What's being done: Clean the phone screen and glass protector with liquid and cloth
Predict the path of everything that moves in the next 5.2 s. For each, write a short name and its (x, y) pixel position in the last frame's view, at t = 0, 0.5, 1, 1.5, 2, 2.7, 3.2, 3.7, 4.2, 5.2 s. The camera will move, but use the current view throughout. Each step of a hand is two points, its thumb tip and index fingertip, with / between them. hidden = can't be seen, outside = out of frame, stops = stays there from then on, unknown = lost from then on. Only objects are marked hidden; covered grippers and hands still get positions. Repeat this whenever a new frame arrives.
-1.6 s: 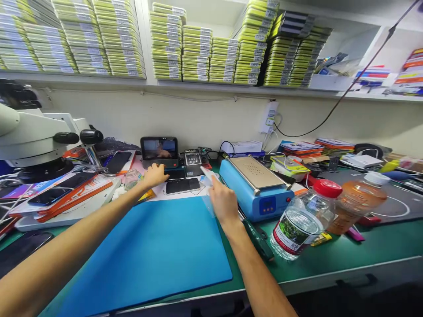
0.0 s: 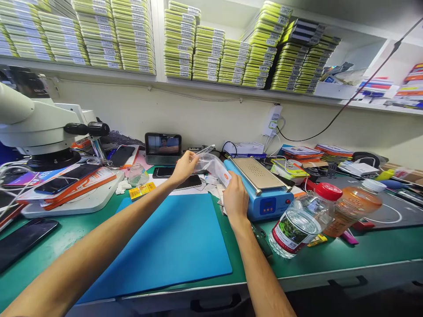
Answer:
white padded envelope with orange logo: (223, 173) (221, 170) (219, 179) (220, 174) (216, 172) (227, 172) (233, 171) (234, 170) (227, 176) (227, 176)
clear plastic bag: (208, 164) (183, 157) (175, 181) (173, 167) (158, 171) (184, 164) (215, 160) (212, 164) stops
black smartphone with silver frame: (190, 181) (190, 181) (190, 181) (190, 181) (190, 181) (190, 181) (190, 181) (188, 181) (183, 169) (156, 225)
left hand: (201, 160)/(199, 156) (176, 159)/(172, 155) (170, 182)/(170, 177) (170, 175)/(166, 170) (161, 171)/(157, 166) (190, 162)/(188, 154) (225, 186)/(228, 177) (182, 187)/(184, 179) (176, 178)/(175, 171) (153, 236)/(161, 222)
right hand: (222, 180)/(227, 172) (209, 184)/(208, 179) (201, 193)/(204, 186) (201, 191)/(202, 183) (197, 190)/(197, 182) (209, 172)/(213, 165) (210, 171)/(214, 163) (206, 180)/(208, 172) (193, 189)/(194, 181) (205, 174)/(206, 167)

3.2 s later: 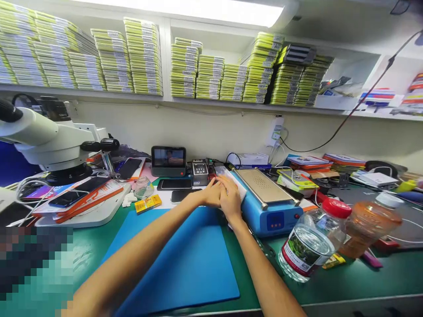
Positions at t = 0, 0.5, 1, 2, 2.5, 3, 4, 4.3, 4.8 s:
black smartphone with silver frame: (182, 195) (192, 195) (186, 183) (159, 241) (159, 249) (154, 250) stops
black-edged glass screen protector: hidden hidden hidden (206, 191) (195, 206) (180, 209) (152, 313) outside outside
left hand: (229, 200)/(232, 189) (186, 200)/(187, 192) (180, 191)/(179, 184) (155, 253)/(164, 238) (151, 257)/(161, 247) (169, 204)/(172, 209) outside/(165, 284) outside outside
right hand: (213, 183)/(217, 176) (209, 192)/(212, 185) (197, 203)/(198, 194) (208, 187)/(209, 180) (205, 203)/(203, 200) (198, 210)/(193, 206) outside/(187, 312) outside (215, 309)/(204, 295)

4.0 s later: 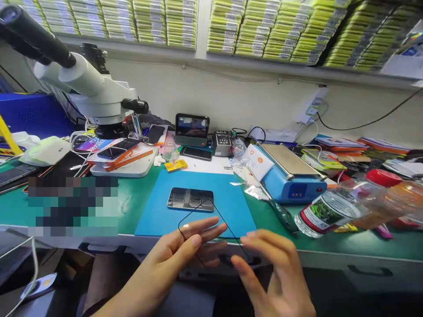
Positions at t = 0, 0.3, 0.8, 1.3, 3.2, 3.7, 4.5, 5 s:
black-edged glass screen protector: (211, 233) (205, 265) (211, 258) (216, 254) (170, 160) (199, 183) stops
left hand: (199, 233)/(214, 220) (209, 267)/(223, 252) (204, 254)/(218, 243) (213, 253)/(223, 242) (180, 164)/(174, 160) (190, 181)/(197, 182) (183, 211)/(193, 196) (181, 210)/(187, 199)
right hand: (237, 254)/(239, 237) (207, 257)/(213, 252) (254, 241)/(241, 233) (231, 254)/(234, 250) unknown

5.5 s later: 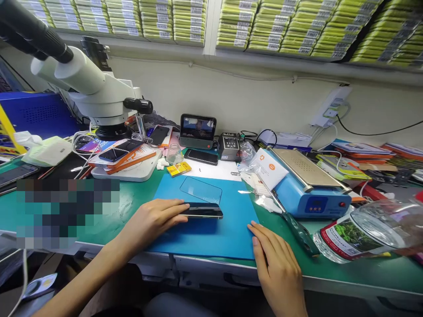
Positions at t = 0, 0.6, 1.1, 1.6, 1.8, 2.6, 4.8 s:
black smartphone with silver frame: (198, 211) (202, 217) (199, 219) (198, 216) (196, 214) (247, 228) (203, 230)
slim black smartphone: (202, 157) (202, 157) (201, 158) (202, 155) (205, 151) (220, 171) (221, 176)
left hand: (185, 220)/(189, 207) (195, 235)/(207, 208) (197, 233)/(205, 207) (202, 236)/(205, 207) (198, 231)/(201, 208) (218, 175)/(217, 168) (183, 235)/(193, 208)
right hand: (254, 241)/(248, 226) (196, 157)/(197, 151) (187, 153)/(190, 150) (188, 155)/(187, 151) (189, 148)/(189, 144) (259, 200)/(253, 200) (228, 218)/(218, 207)

